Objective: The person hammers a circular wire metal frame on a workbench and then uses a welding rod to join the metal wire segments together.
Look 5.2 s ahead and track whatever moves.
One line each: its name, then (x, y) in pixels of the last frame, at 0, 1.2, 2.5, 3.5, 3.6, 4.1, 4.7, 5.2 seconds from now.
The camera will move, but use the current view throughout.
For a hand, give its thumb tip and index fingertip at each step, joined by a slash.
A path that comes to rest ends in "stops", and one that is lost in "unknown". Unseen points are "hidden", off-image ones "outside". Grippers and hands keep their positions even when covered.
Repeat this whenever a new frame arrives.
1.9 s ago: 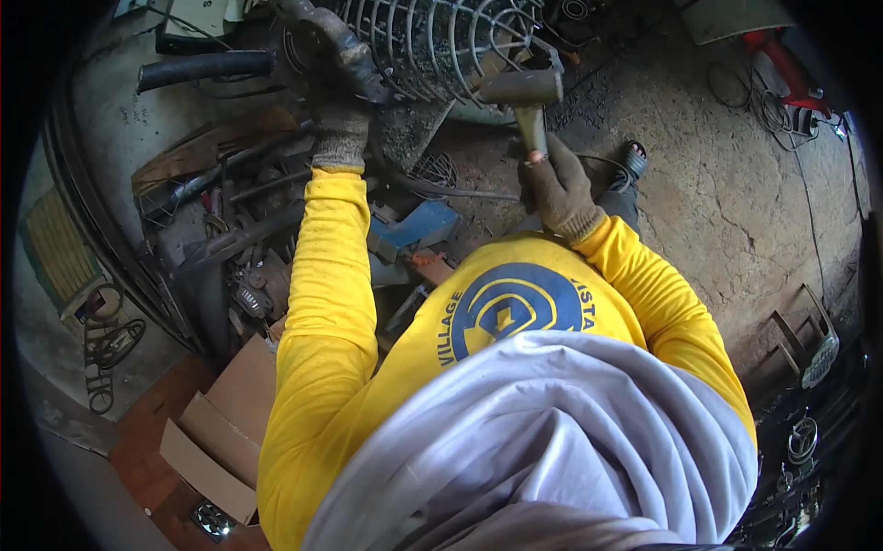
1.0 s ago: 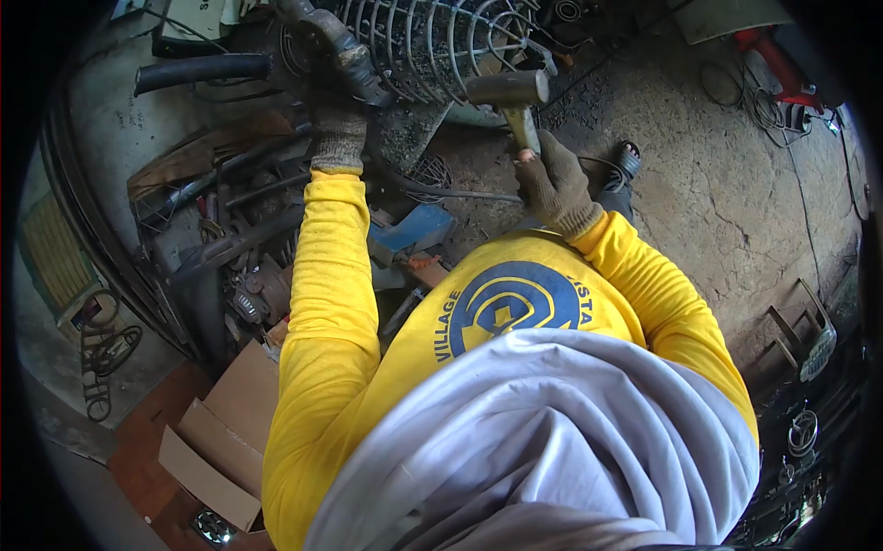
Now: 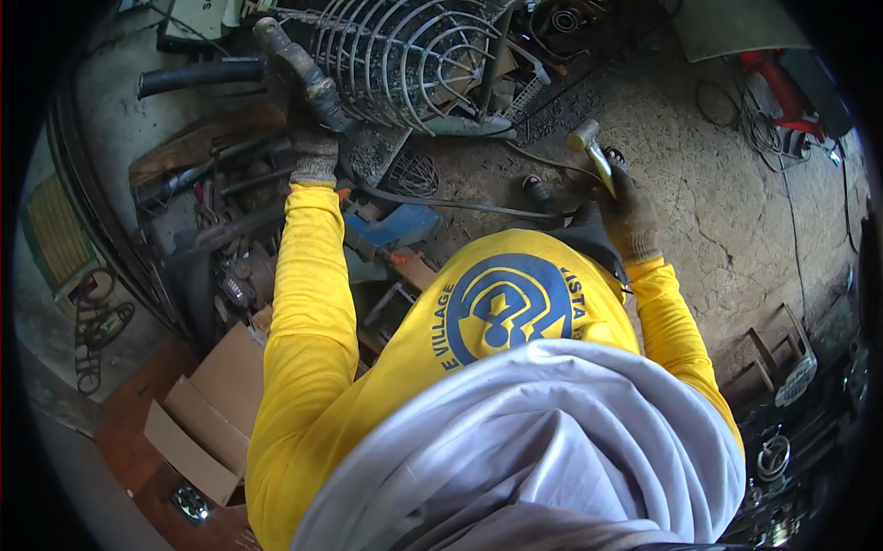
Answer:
metal-handled hammer: (597, 158) outside outside stops
welding electrode holder: (306, 77) hidden hidden hidden hidden hidden (344, 105) (339, 184)
thin dark metal rod: hidden hidden hidden (454, 68) (439, 78) (453, 77) stops
right hand: (600, 191)/(610, 166) outside outside (540, 84)/(513, 57) (510, 91)/(486, 67) (520, 97)/(493, 73) (514, 96)/(495, 74) (517, 86)/(501, 66)

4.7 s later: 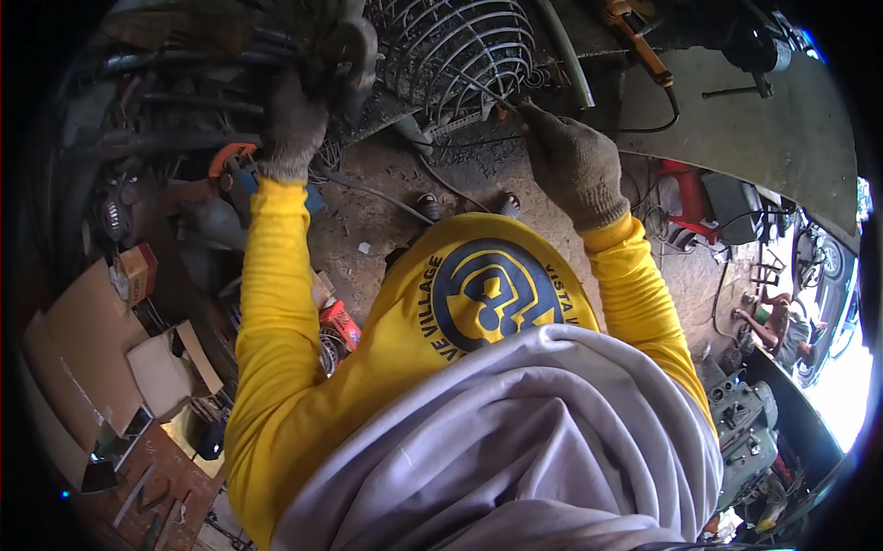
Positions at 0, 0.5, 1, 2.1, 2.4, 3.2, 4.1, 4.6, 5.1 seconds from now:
welding electrode holder: (353, 55) (311, 127) (390, 156) (413, 140) (417, 138) (420, 134) (423, 133) (426, 133) (430, 131)
short welding rod stub: hidden (328, 40) (408, 81) (434, 76) (440, 75) (441, 74) (443, 73) stops
left hand: (330, 74)/(321, 55) (305, 149)/(323, 118) (399, 171)/(397, 153) (426, 149)/(432, 145) (433, 155)/(430, 139) (433, 170)/(418, 132) (432, 166)/(416, 125) (439, 171)/(424, 125) (448, 170)/(435, 109)

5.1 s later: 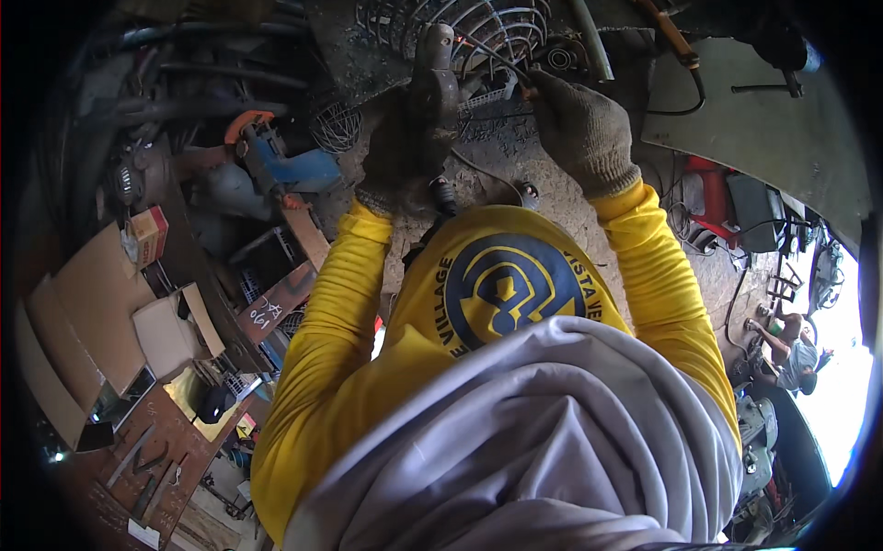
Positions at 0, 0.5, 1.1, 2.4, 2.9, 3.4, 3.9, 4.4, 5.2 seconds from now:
welding electrode holder: (436, 96) (429, 94) (431, 97) (444, 96) (387, 86) (371, 106) (404, 84) (664, 183) (745, 202)
short welding rod stub: (458, 39) (455, 37) (451, 36) hidden hidden (379, 39) (395, 16) (706, 163) (720, 169)
left hand: (454, 138)/(441, 75) (443, 121)/(429, 82) (441, 130)/(427, 83) (434, 112)/(430, 97) (356, 113)/(374, 89) (394, 148)/(385, 118) (414, 128)/(411, 96) (628, 202)/(639, 183) (665, 254)/(669, 216)
right hand: (536, 93)/(532, 76) (539, 95)/(535, 73) (535, 91)/(531, 75) (536, 90)/(532, 71) (532, 89)/(531, 71) (610, 40)/(606, 32) (581, 12)/outside (629, 169)/(674, 187) (724, 223)/(754, 213)

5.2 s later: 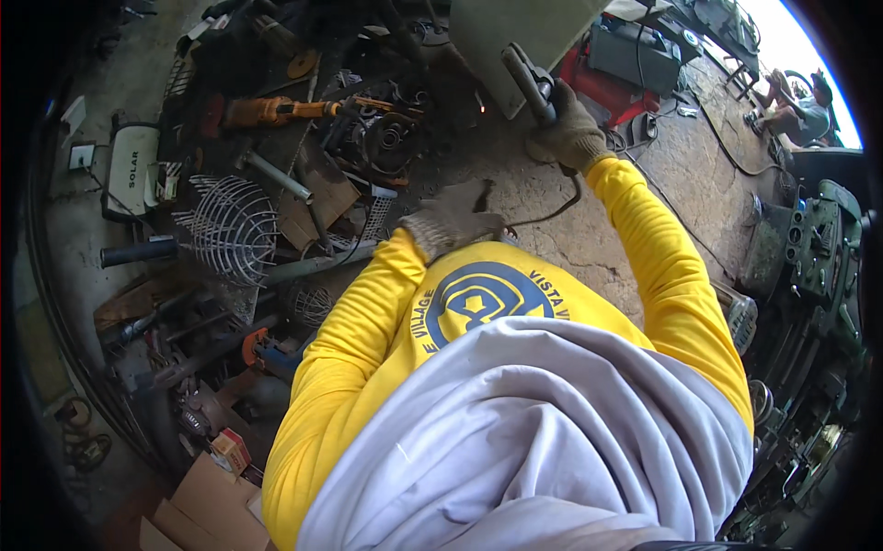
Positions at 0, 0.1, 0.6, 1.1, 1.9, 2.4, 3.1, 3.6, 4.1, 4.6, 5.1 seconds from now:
welding electrode holder: (534, 90) (549, 89) (584, 184) (567, 178) (570, 176) (558, 175) (552, 165) (553, 165) (549, 164) (541, 164) (558, 188)
left hand: (501, 224)/(487, 188) (481, 219)/(470, 188) outside outside (206, 42)/(197, 41) (200, 54)/(193, 55) (195, 59)/(191, 57) (200, 57)/(195, 56) (195, 53)/(191, 54) (175, 57)/(168, 67) (125, 102)/(120, 109)
right hand: (536, 130)/(558, 82) (550, 130)/(571, 86) (561, 207)/(602, 178) (559, 209)/(604, 186) (544, 199)/(593, 176) (534, 203)/(588, 182) (528, 194)/(577, 174) (529, 192)/(580, 173) (529, 194)/(576, 172) (524, 196)/(568, 173) (549, 220)/(576, 195)

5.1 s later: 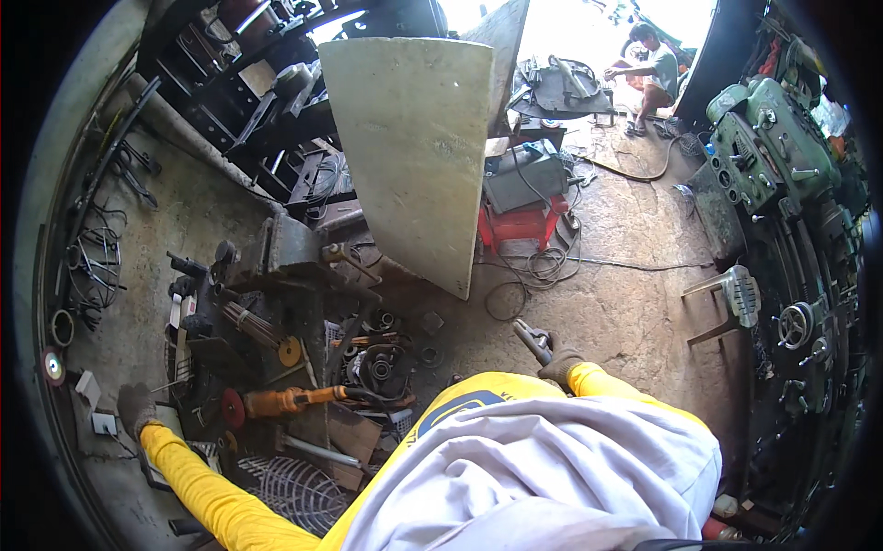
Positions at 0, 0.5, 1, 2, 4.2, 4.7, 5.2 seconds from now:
welding electrode holder: (535, 344) (544, 341) (517, 354) (521, 463) (495, 461) stops
long gray welding rod: (171, 384) (211, 446) (416, 446) (395, 544) (419, 497) (413, 501) (415, 506)
left hand: (141, 388)/(137, 393) (113, 429)/(107, 424) (308, 431)/(311, 425) (292, 512)/(297, 501) (408, 529)/(405, 511) (400, 533)/(395, 516) (405, 539)/(398, 522)
right hand: (543, 374)/(551, 339) (547, 374)/(549, 326) (538, 395)/(469, 355) (534, 499)/(481, 462) (520, 500)/(482, 448) (517, 500)/(491, 468) (517, 498)/(493, 459)

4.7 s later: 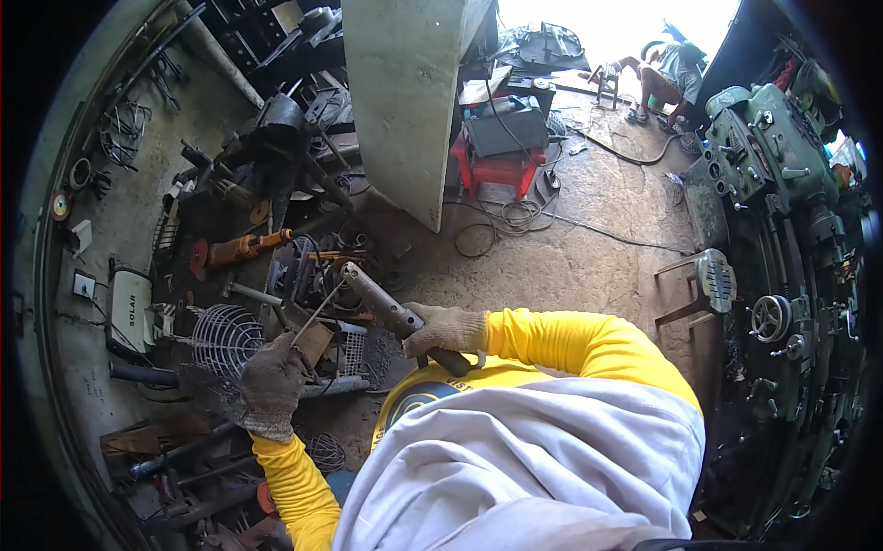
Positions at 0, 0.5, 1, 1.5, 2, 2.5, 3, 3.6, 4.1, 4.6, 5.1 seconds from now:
welding electrode holder: (390, 310) (394, 306) (411, 296) (407, 295) (403, 301) (393, 303) (390, 299) (327, 268) (262, 475) (277, 533) outside
long gray welding rod: (309, 321) (308, 322) (317, 309) (315, 314) (316, 316) (309, 315) (307, 320) (228, 287) (194, 456) (199, 511) (167, 502)
left hand: (287, 353)/(289, 334) (288, 356)/(287, 335) (290, 352)/(285, 332) (291, 354)/(287, 334) (289, 357)/(288, 332) (286, 347)/(285, 324) (297, 344)/(291, 327) (403, 335)/(377, 311) (320, 441)/(301, 441) (294, 525)/(287, 516) (271, 517)/(261, 517)
right hand: (411, 355)/(397, 325) (413, 356)/(400, 313) (427, 355)/(402, 313) (424, 354)/(399, 313) (417, 351)/(401, 307) (411, 352)/(396, 299) (408, 347)/(394, 288) (329, 342)/(340, 248) (340, 472)/(270, 422) (294, 381)/(286, 363) (258, 297)/(260, 283)

